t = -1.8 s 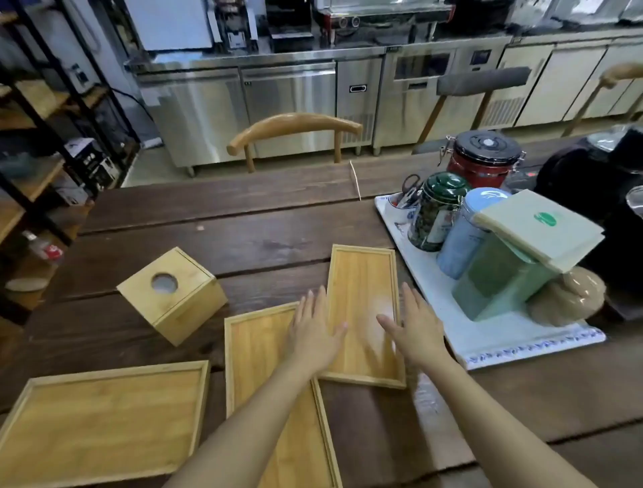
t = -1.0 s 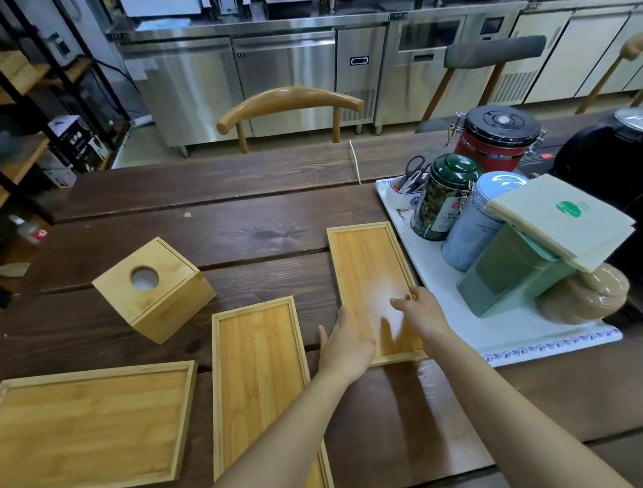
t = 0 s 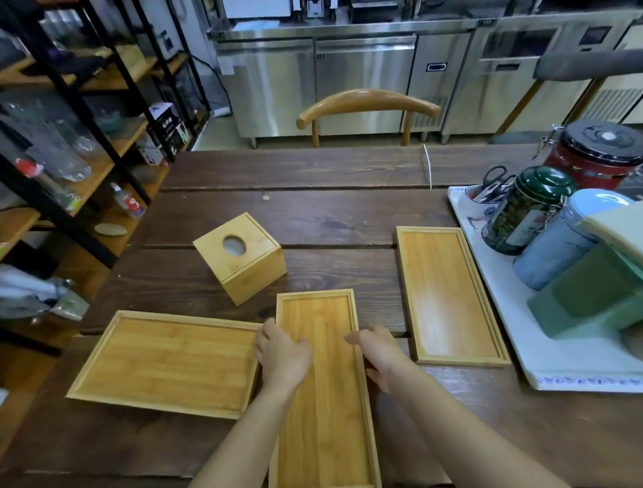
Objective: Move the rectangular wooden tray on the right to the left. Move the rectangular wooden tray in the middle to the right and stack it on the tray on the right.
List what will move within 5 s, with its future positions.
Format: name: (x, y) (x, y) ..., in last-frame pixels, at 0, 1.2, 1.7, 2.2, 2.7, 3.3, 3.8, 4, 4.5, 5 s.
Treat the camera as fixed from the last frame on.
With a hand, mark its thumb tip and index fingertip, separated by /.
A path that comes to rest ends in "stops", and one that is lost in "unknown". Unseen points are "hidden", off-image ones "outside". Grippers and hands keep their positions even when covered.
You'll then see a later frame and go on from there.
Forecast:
rectangular wooden tray: (323, 390) (450, 301) (447, 301) (449, 286) stops
rectangular wooden tray: (171, 363) (171, 363) (171, 363) (171, 363) (171, 363) (185, 373) (186, 380) (174, 367) (322, 278) (464, 284)
left hand: (303, 335)/(270, 315) (416, 280)/(397, 267) (416, 280)/(400, 267) (300, 290)/(285, 274) (157, 379)/(131, 362) (162, 399)/(142, 389) (149, 399)/(141, 393) (129, 385)/(125, 392) (295, 286)/(282, 264) (427, 286)/(414, 270)
right hand: (344, 333)/(362, 325) (485, 294)/(475, 277) (480, 294)/(483, 273) (389, 275)/(402, 257) (226, 336)/(234, 307) (197, 358)/(226, 342) (189, 357)/(213, 349) (182, 339)/(194, 355) (359, 259)/(351, 263) (507, 274)/(500, 292)

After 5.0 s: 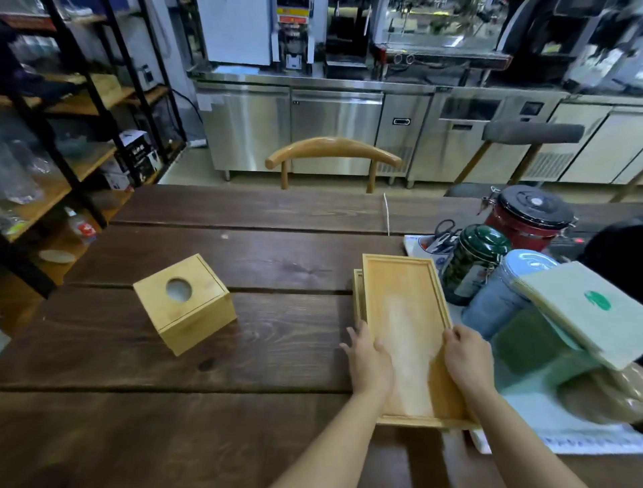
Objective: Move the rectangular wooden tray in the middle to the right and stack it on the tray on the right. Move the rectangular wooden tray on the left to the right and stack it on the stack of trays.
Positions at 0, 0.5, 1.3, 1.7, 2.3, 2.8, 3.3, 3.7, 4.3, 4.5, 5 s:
left hand: (376, 339)/(365, 320) (368, 334)/(357, 312) (383, 427)/(378, 401) (388, 417)/(382, 398) (386, 420)/(378, 402) (388, 420)/(382, 404) (388, 420)/(380, 400) (406, 425)/(378, 366) (371, 283)/(359, 283) (365, 273)/(354, 273) (371, 272)/(362, 271)
right hand: (452, 328)/(446, 346) (436, 326)/(433, 340) (434, 439)/(432, 403) (443, 420)/(450, 407) (441, 426)/(449, 407) (440, 425)/(449, 404) (442, 426)/(451, 410) (443, 412)/(445, 379) (423, 287)/(414, 289) (418, 270)/(404, 277) (417, 269)/(403, 271)

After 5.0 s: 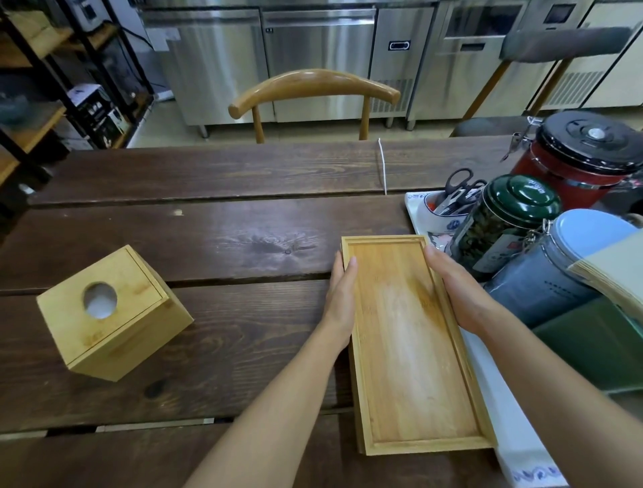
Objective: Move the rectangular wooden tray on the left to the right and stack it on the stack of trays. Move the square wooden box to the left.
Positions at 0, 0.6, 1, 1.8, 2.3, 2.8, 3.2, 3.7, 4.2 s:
rectangular wooden tray: (410, 339) (407, 336) (405, 336) (391, 316) (391, 316) (391, 316) (391, 316) hidden hidden
square wooden box with round hole: (113, 313) (113, 313) (113, 313) (113, 313) (105, 306) (66, 337) outside outside outside
left hand: (361, 252)/(352, 246) (387, 355)/(352, 318) (387, 372)/(352, 335) (124, 356)/(109, 317) (116, 348)/(97, 304) (93, 380)/(64, 346) outside outside outside
right hand: (423, 244)/(404, 245) (463, 338)/(441, 316) (465, 363)/(447, 335) (221, 319)/(239, 263) (137, 338)/(108, 287) (101, 369)/(65, 329) outside outside outside

